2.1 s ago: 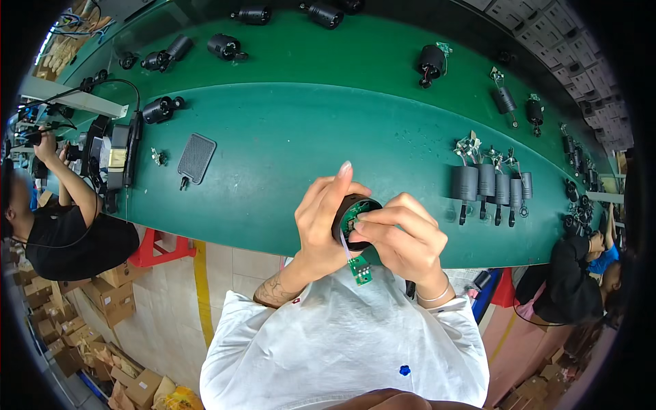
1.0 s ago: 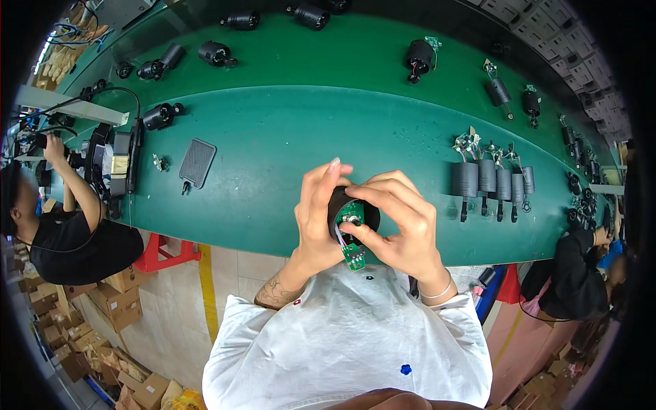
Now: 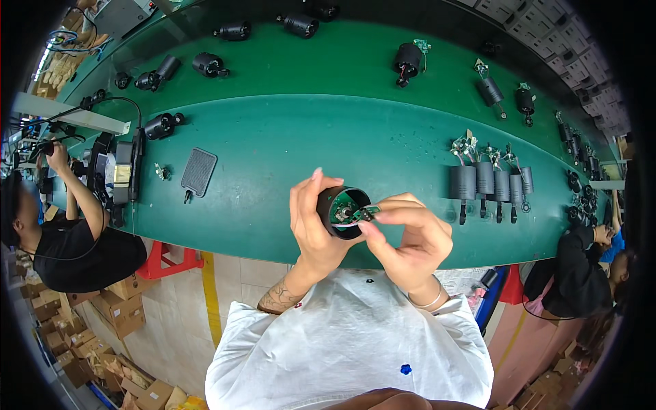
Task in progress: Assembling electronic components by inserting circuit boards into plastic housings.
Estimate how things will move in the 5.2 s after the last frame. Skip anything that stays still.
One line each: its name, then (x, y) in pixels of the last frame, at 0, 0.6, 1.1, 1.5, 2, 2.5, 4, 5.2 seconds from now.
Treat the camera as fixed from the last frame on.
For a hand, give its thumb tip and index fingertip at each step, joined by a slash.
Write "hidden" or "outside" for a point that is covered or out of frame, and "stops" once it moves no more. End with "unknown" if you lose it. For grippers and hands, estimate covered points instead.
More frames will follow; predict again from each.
black cylindrical housing with wired circuit boards: (344, 212) (366, 231) (359, 224) (356, 225) (356, 230) (350, 211) (315, 17) (315, 17)
black cylindrical housing with wired circuit boards: (408, 59) (408, 59) (408, 59) (408, 59) (408, 59) (408, 59) (363, 258) (376, 257)
left hand: (365, 206)/(325, 170) (360, 219)/(344, 204) (360, 218)/(342, 203) (357, 217)/(348, 206) (361, 221)/(344, 204) (352, 206)/(329, 178) (363, 285)/(373, 221) (376, 294)/(386, 237)
right hand: (354, 239)/(369, 217) (341, 242)/(345, 231) (339, 240)/(345, 223) (338, 240)/(355, 179) (339, 251)/(352, 176) (334, 221)/(345, 175) (413, 204)/(410, 189) (408, 210)/(440, 199)

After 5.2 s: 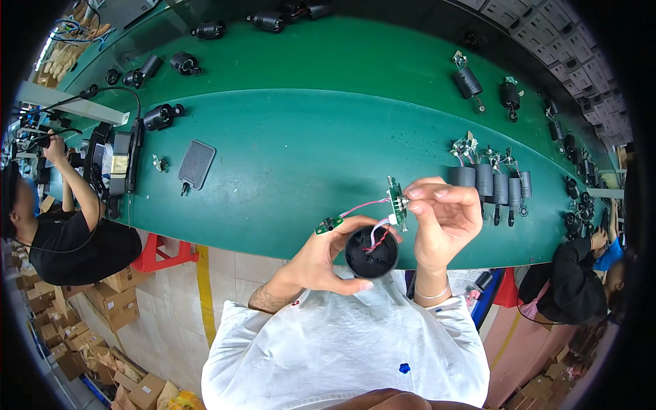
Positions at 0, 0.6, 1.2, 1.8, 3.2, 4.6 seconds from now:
black cylindrical housing with wired circuit boards: (371, 252) (355, 250) (349, 234) (338, 226) (332, 226) (326, 229)
left hand: (370, 290)/(382, 232) (374, 282)/(370, 210) (377, 259)/(366, 216) (373, 238)/(363, 201) (361, 246)/(360, 197) (355, 235)/(350, 205)
right hand: (406, 205)/(438, 195) (374, 213)/(381, 192) (384, 221)/(393, 216) (372, 233)/(365, 230) (364, 230)/(358, 232) (341, 236)/(335, 240)

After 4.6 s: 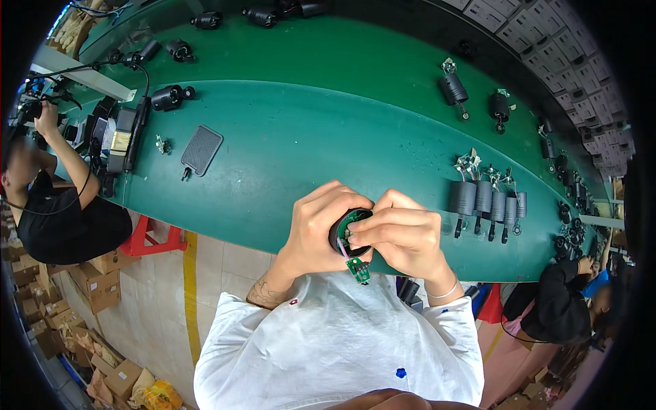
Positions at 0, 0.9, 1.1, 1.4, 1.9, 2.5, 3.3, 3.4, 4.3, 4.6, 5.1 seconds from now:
black cylindrical housing with wired circuit boards: (354, 232) (345, 224) (343, 225) (342, 223) (347, 229) (335, 225) (349, 215) (349, 214) (346, 227) (350, 232) (342, 224)
left hand: (370, 240)/(371, 210) (360, 233)/(360, 204) (357, 236)/(358, 205) (361, 232)/(357, 175) (366, 245)/(358, 166) (362, 242)/(336, 158) (372, 214)/(346, 167) (366, 212)/(347, 168) (363, 222)/(357, 198) (369, 230)/(362, 207) (365, 222)/(354, 198)
right hand: (359, 240)/(353, 242) (352, 229)/(345, 229) (351, 231)/(344, 230) (349, 224)/(356, 203) (343, 242)/(340, 208) (364, 248)/(365, 192) (362, 231)/(377, 219) (361, 229)/(374, 220) (339, 235)/(344, 225) (346, 240)/(351, 233) (334, 238)/(348, 235)

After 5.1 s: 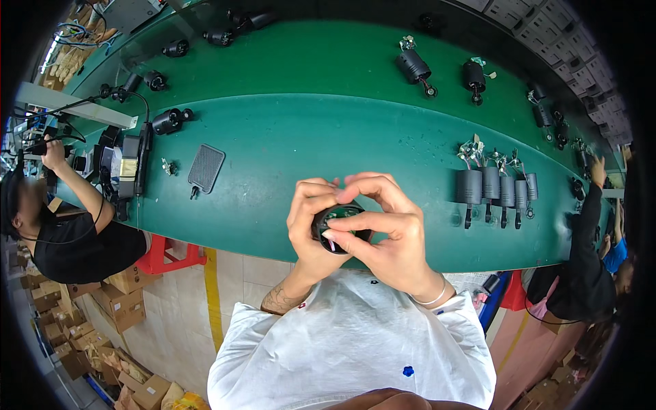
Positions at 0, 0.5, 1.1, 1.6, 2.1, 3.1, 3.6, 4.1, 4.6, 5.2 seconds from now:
black cylindrical housing with wired circuit boards: (342, 228) (342, 222) (338, 221) (326, 145) (347, 46) hidden hidden hidden hidden hidden
black cylindrical housing with wired circuit boards: (413, 66) (413, 66) (413, 66) (413, 66) (414, 64) (379, 268) (373, 262) (371, 254) (349, 267) (368, 261)
left hand: (365, 223)/(349, 200) (358, 212)/(349, 198) (362, 218)/(340, 192) (353, 194)/(323, 156) (353, 202)/(332, 162) (386, 285)/(397, 236) (383, 280)/(393, 233) (380, 279)/(381, 224) (331, 298)/(379, 243) (389, 282)/(394, 237)
right hand: (333, 242)/(345, 238) (336, 241)/(359, 192) (338, 246)/(358, 186) (344, 148)/(344, 145) (422, 93)/(424, 85) (392, 199)/(381, 186) (392, 203)/(388, 198) (411, 198)/(417, 181) (429, 239)/(436, 213) (396, 214)/(395, 200)

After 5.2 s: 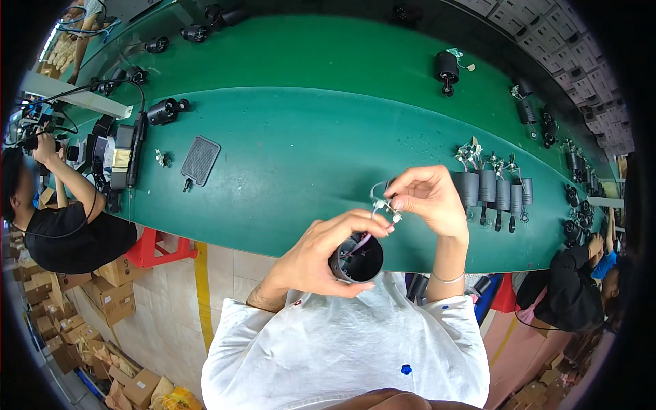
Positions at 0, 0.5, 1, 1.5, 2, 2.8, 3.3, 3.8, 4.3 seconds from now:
black cylindrical housing with wired circuit boards: (356, 257) (352, 229) (334, 235) (335, 250) (340, 249) (345, 239) (346, 226) (351, 206) (348, 228)
left hand: (378, 280)/(383, 234) (367, 271)/(368, 216) (373, 262)/(374, 216) (372, 262)/(377, 229) (367, 264)/(373, 229) (364, 250)/(365, 168) (374, 235)/(355, 159) (368, 212)/(349, 163) (368, 226)/(356, 201)
right hand: (387, 211)/(386, 197) (386, 219)/(393, 217) (376, 238)/(378, 237) (374, 257)/(361, 258) (367, 252)/(360, 254) (351, 252)/(347, 218) (361, 237)/(360, 202) (361, 224)/(374, 208) (340, 238)/(343, 231)

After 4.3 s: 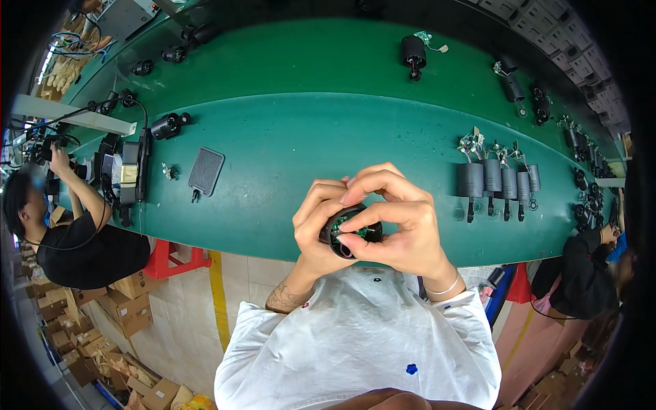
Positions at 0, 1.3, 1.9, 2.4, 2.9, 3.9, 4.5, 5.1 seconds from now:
black cylindrical housing with wired circuit boards: (351, 230) (355, 225) (359, 222) (341, 141) (293, 63) (272, 33) stops
black cylindrical housing with wired circuit boards: (413, 51) (413, 51) (413, 51) (413, 51) (413, 51) (406, 95) (398, 199) (383, 224)
left hand: (374, 225)/(359, 202) (372, 218)/(362, 194) (375, 217)/(358, 188) (353, 147)/(345, 118) (333, 64)/(318, 40) (410, 106)/(399, 64) (364, 210)/(348, 157) (387, 240)/(350, 176)
right hand: (347, 239)/(348, 232) (343, 241)/(360, 192) (352, 239)/(365, 180) (499, 372)/(552, 335) unknown

